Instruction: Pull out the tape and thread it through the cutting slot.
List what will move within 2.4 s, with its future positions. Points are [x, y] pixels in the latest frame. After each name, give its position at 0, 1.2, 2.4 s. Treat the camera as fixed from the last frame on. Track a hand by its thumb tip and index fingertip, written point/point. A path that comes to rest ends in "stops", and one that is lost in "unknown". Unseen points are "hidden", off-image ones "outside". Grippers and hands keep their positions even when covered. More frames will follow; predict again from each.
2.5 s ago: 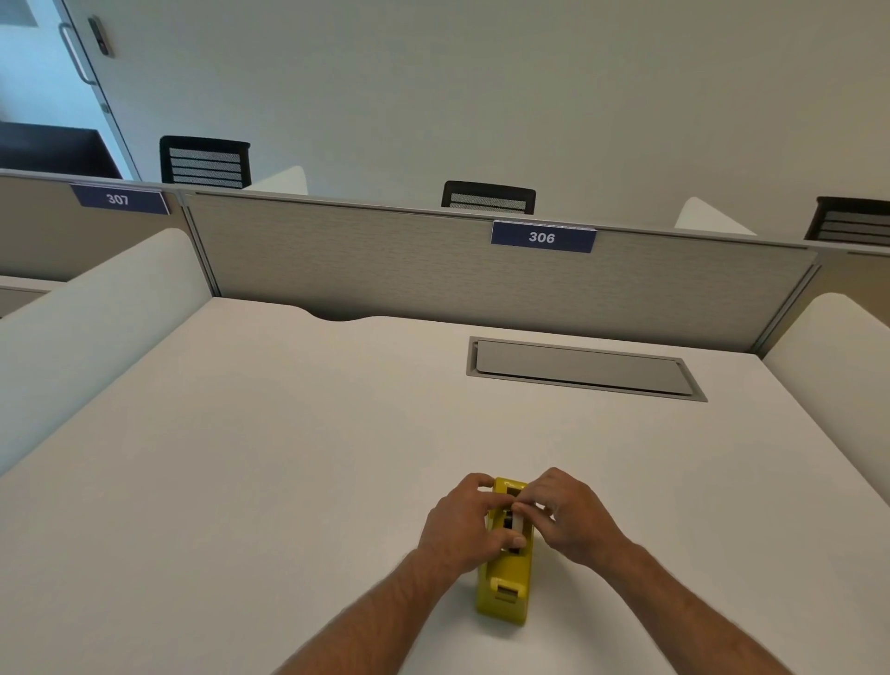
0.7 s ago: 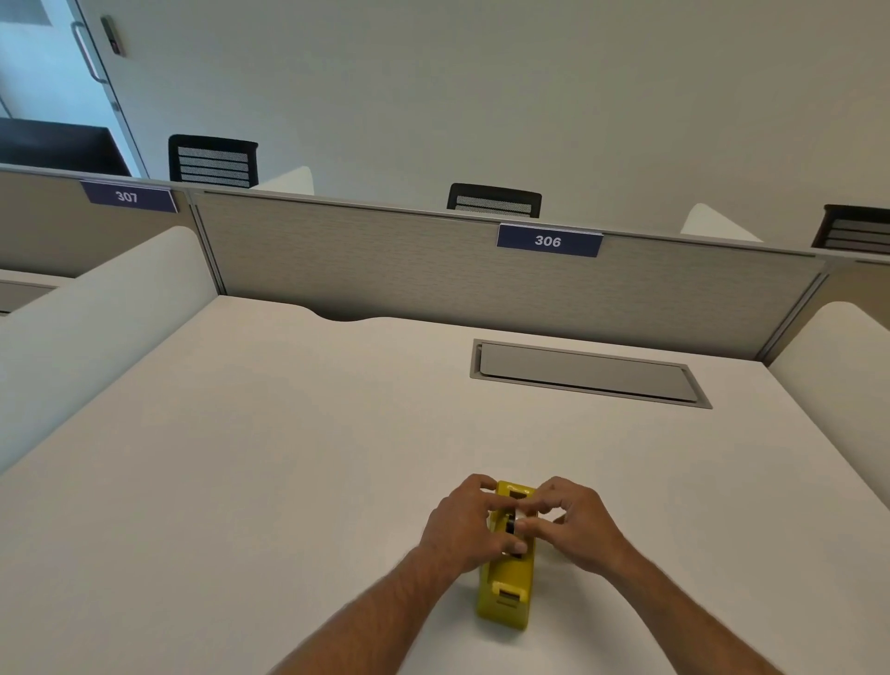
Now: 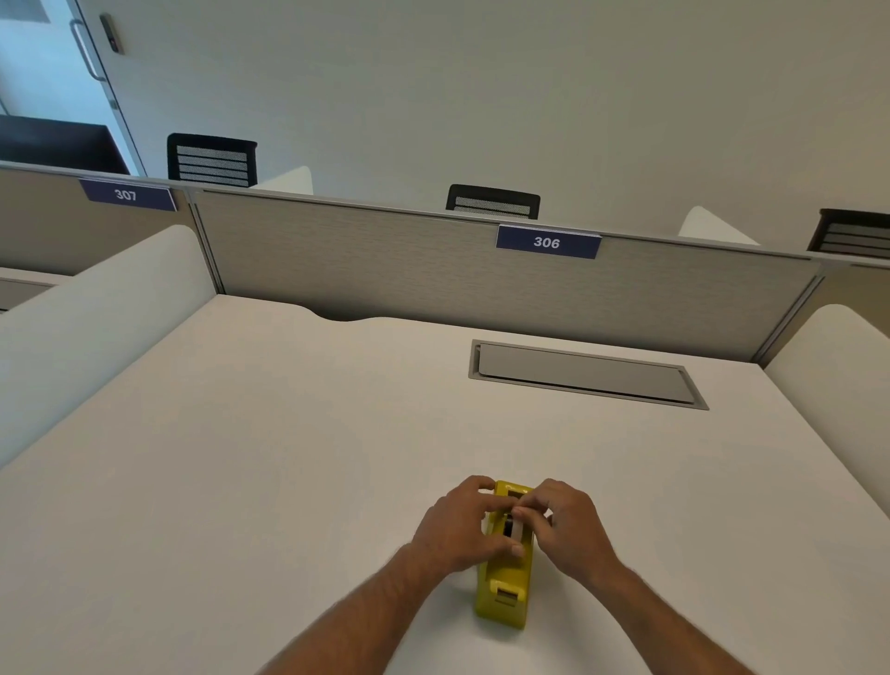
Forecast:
left hand: [528, 550]/[517, 492] [503, 571]/[500, 488] [505, 574]/[498, 488]
right hand: [517, 511]/[515, 514] [511, 572]/[516, 578] [515, 623]/[515, 608]

